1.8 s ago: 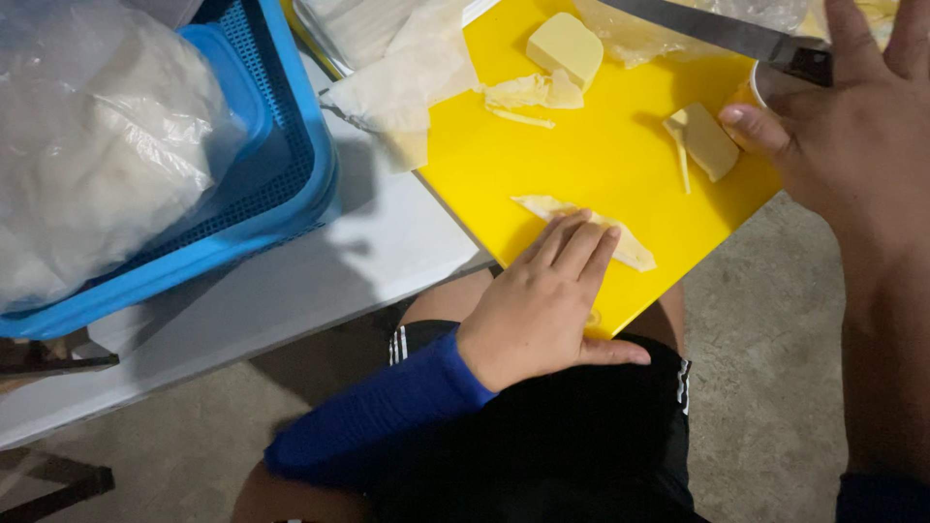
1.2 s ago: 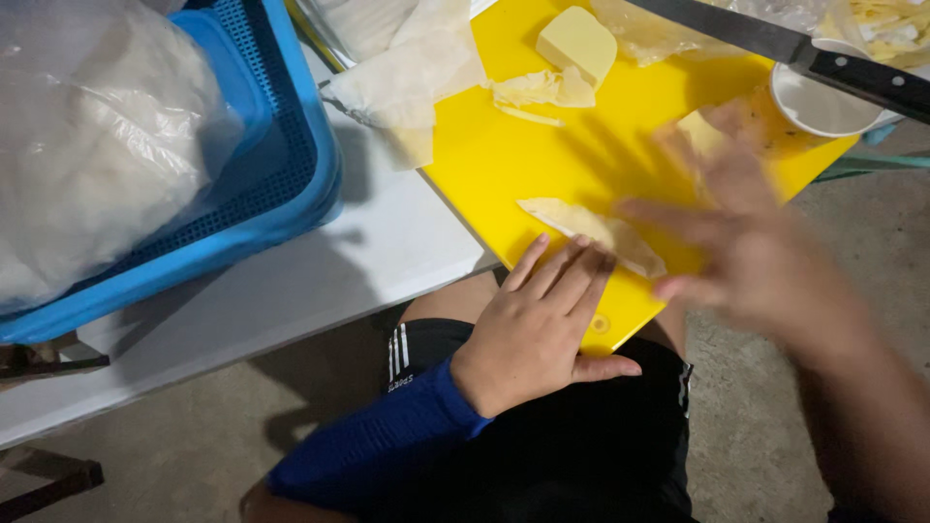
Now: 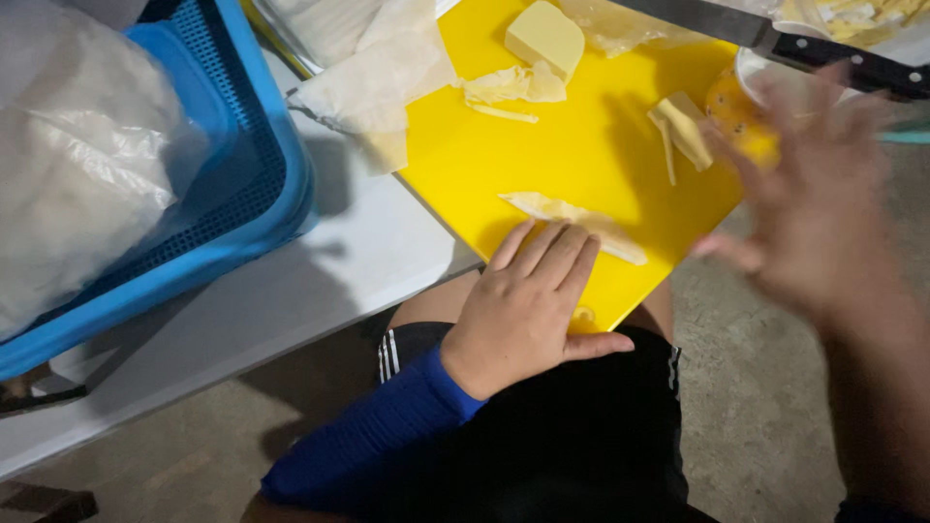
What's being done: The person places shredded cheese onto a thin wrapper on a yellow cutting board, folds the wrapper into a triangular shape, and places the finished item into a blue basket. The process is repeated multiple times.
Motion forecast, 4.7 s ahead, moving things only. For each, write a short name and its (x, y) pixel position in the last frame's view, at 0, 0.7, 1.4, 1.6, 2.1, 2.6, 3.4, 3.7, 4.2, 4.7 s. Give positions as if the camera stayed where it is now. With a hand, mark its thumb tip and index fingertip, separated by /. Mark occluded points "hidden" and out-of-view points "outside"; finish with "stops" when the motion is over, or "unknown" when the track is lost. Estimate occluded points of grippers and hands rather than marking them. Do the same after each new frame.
thin spring roll wrapper: (574, 221) (551, 224) (551, 218) (552, 220) (559, 215) (554, 217) (544, 218) (544, 217) (527, 215) (551, 213)
left hand: (628, 346)/(587, 241) (580, 335)/(558, 246) (590, 339)/(562, 246) (589, 336)/(565, 245) (587, 300)/(573, 229) (585, 311)/(567, 234) (576, 321)/(557, 243) (577, 325)/(559, 243) (579, 327)/(561, 248) (589, 331)/(566, 228)
right hand: (690, 244)/(712, 134) (728, 142)/(785, 100) (619, 367)/(598, 250) (636, 376)/(617, 264) (640, 337)/(642, 233) (652, 312)/(660, 234) (625, 294)/(603, 192) (586, 334)/(572, 208) (559, 291)/(527, 192) (754, 180)/(660, 100)

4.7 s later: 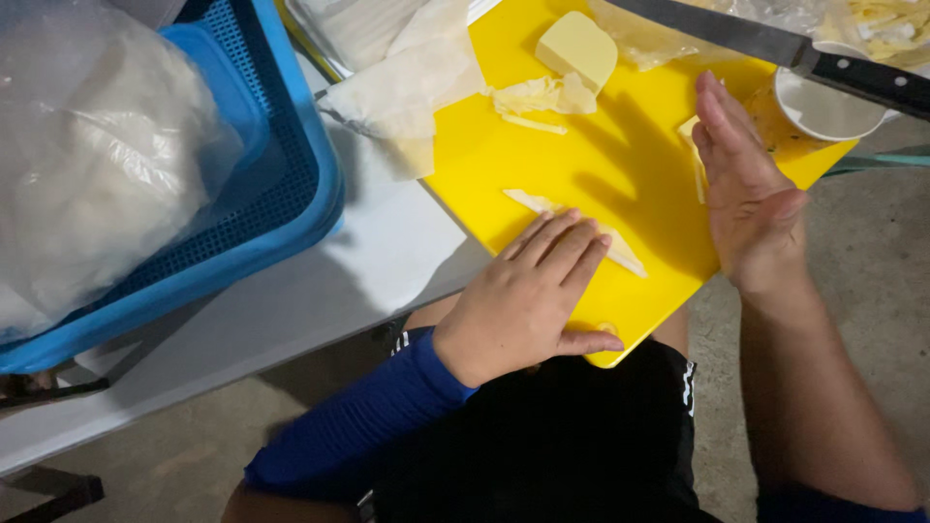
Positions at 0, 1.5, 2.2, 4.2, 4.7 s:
thin spring roll wrapper: (584, 222) (648, 198) (623, 185) hidden hidden
left hand: (618, 343)/(599, 237) (685, 263)/(656, 127) (593, 182)/(595, 173) unknown
right hand: (806, 202)/(706, 112) (780, 167)/(693, 124) (725, 164)/(691, 130) (650, 197)/(665, 159) (656, 192)/(664, 162)

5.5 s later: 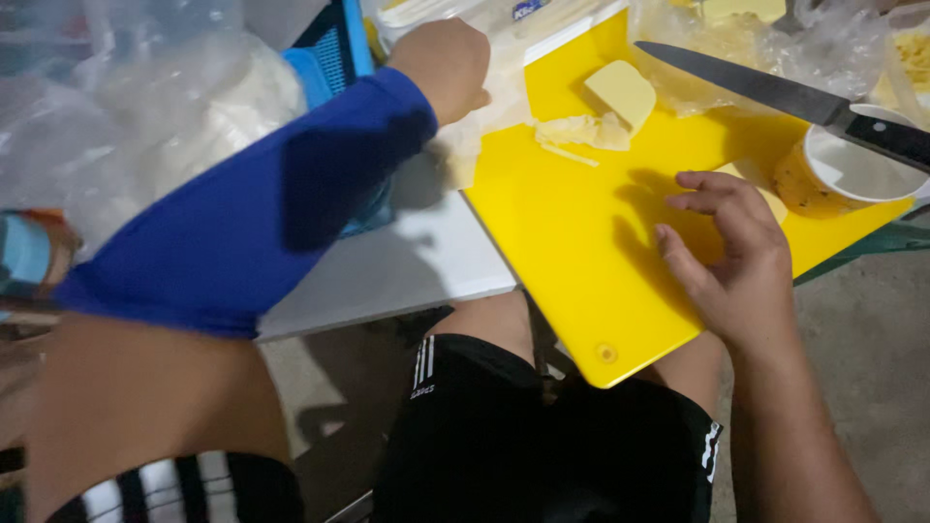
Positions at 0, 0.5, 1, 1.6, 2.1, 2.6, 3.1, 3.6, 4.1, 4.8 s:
thin spring roll wrapper: (494, 87) (494, 87) (453, 80) (507, 118) (560, 157) (607, 261) stops
thin cheese strip: (570, 154) (570, 154) (570, 154) (570, 154) (575, 159) (581, 164) (596, 160) (610, 155) (603, 152) (595, 142)
left hand: (483, 96)/(465, 75) (452, 66)/(454, 62) (435, 52)/(435, 38) (519, 102)/(519, 82) (550, 93)/(559, 76) (547, 186)/(556, 179) (581, 145)/(578, 147) (595, 151)/(612, 150) (600, 152)/(614, 154) (576, 132)/(600, 136)
right hand: (663, 232)/(678, 207) (665, 223)/(679, 197) (670, 210)/(684, 186) (598, 153)/(654, 78) (639, 143)/(641, 116) (686, 329)/(676, 304) (737, 297)/(735, 285) (676, 155)/(685, 109) (635, 128)/(646, 83) (663, 110)/(669, 86)

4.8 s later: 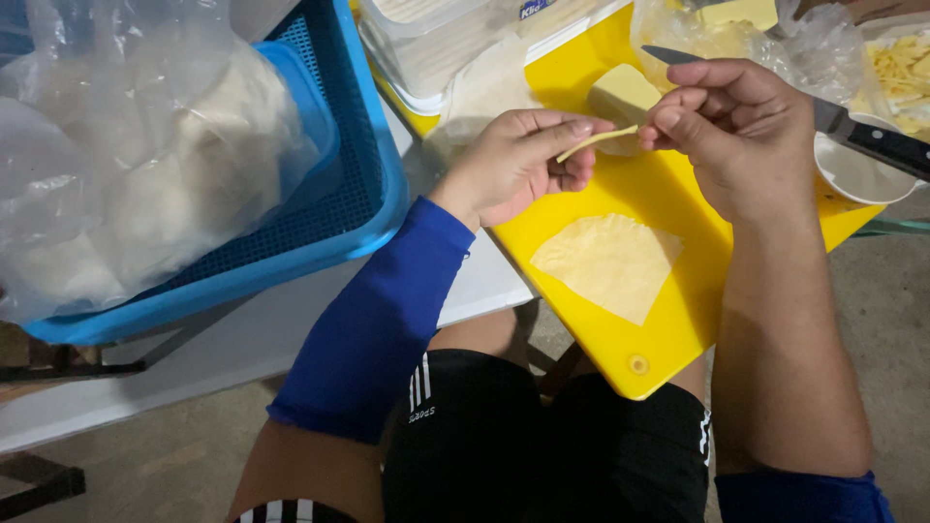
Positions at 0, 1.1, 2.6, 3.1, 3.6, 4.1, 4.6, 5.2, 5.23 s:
thin cheese strip: (597, 139) hidden (702, 228) (702, 228) (702, 228) (702, 228) (702, 228) (696, 210) (698, 210)
black-handled kitchen knife: (822, 116) (822, 116) (725, 304) (721, 306) (719, 306) (719, 303) (740, 312) (738, 293) (738, 293)
left hand: (578, 129)/(600, 132) (635, 186)/(648, 173) (624, 232)/(663, 199) (618, 237)/(657, 199) (616, 235)/(653, 200) (616, 231)/(653, 199) (648, 214)/(649, 164) (675, 221)/(683, 212) (673, 221)/(682, 212)
right hand: (671, 108)/(677, 83) outside (754, 408)/(746, 351) (754, 410)/(750, 356) (757, 413)/(748, 355) (754, 408)/(747, 352) (778, 389)/(761, 343) (782, 367)/(760, 316) (783, 367)/(762, 316)

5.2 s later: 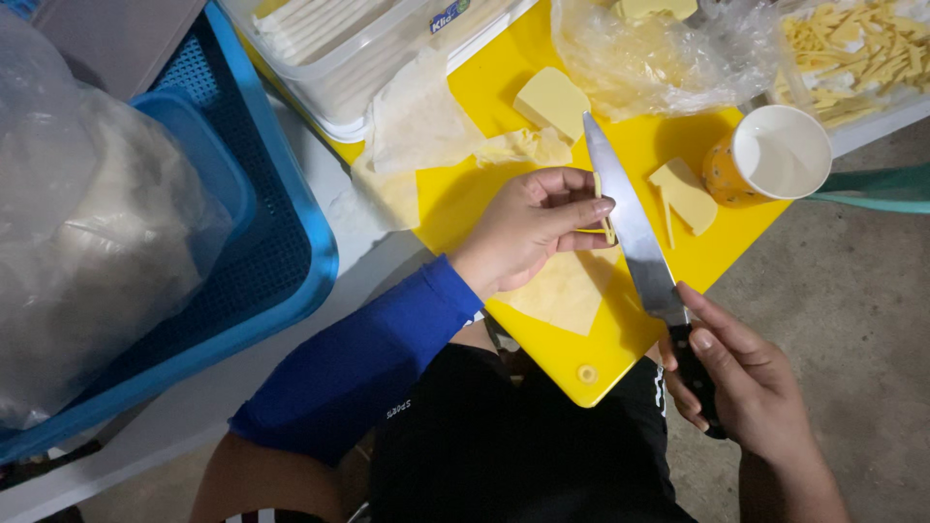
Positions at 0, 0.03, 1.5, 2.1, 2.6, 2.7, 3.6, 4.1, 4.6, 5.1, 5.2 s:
thin spring roll wrapper: (559, 288) (559, 288) (524, 260) (528, 257) (529, 257) (528, 257) (529, 260) (525, 254) stops
thin cheese strip: (603, 208) (605, 207) hidden (558, 336) (557, 327) hidden hidden hidden hidden hidden hidden
black-handled kitchen knife: (655, 282) (656, 282) (728, 114) stops
left hand: (596, 205)/(605, 193) (595, 204)/(604, 193) (556, 336)/(571, 289) (526, 326)/(538, 306) (545, 321)/(544, 308) (545, 328)/(546, 310) (536, 337)/(543, 320) (540, 325)/(537, 318) (534, 333)/(531, 326) stops
right hand: (705, 341)/(683, 292) (706, 341)/(685, 292) (737, 201)/(766, 147) (570, 337)/(570, 302) (564, 323)/(571, 297) (563, 321)/(569, 298) (567, 325)/(566, 302) (558, 325)/(555, 302) (550, 331)/(551, 309) stops

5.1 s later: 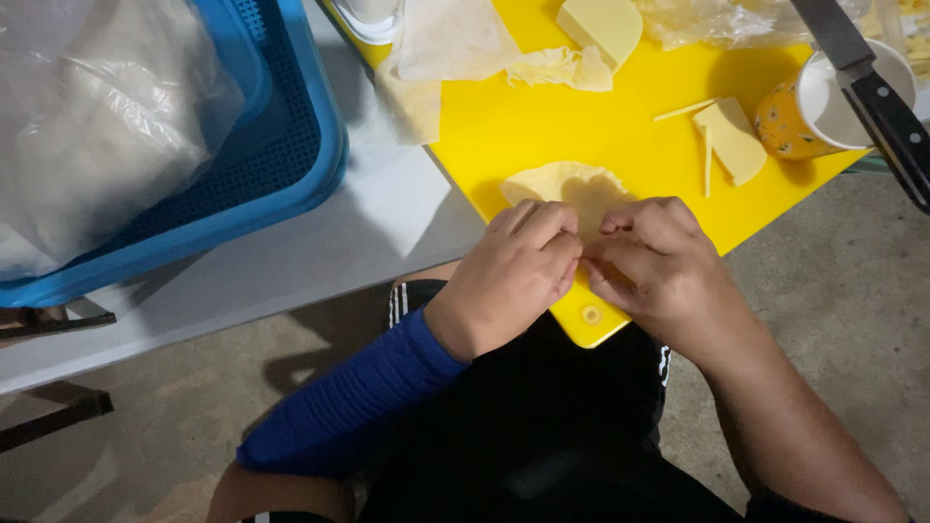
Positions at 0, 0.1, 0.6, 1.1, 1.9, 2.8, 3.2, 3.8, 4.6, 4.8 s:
left hand: (569, 272)/(569, 262) (569, 273)/(566, 264) (573, 292)/(584, 228) (613, 324)/(590, 232) (634, 326)/(603, 207) (644, 327)/(603, 201) (643, 322)/(600, 191) (598, 291)/(591, 225) (593, 312)/(587, 226) (587, 309)/(585, 228)
right hand: (587, 277)/(588, 248) (589, 277)/(588, 248) (591, 272)/(593, 245) (646, 233)/(640, 206) (609, 245)/(608, 217) (635, 230)/(634, 201) (630, 229)/(632, 202) (601, 248)/(603, 219) (784, 127)/(849, 103) (756, 156)/(816, 121)

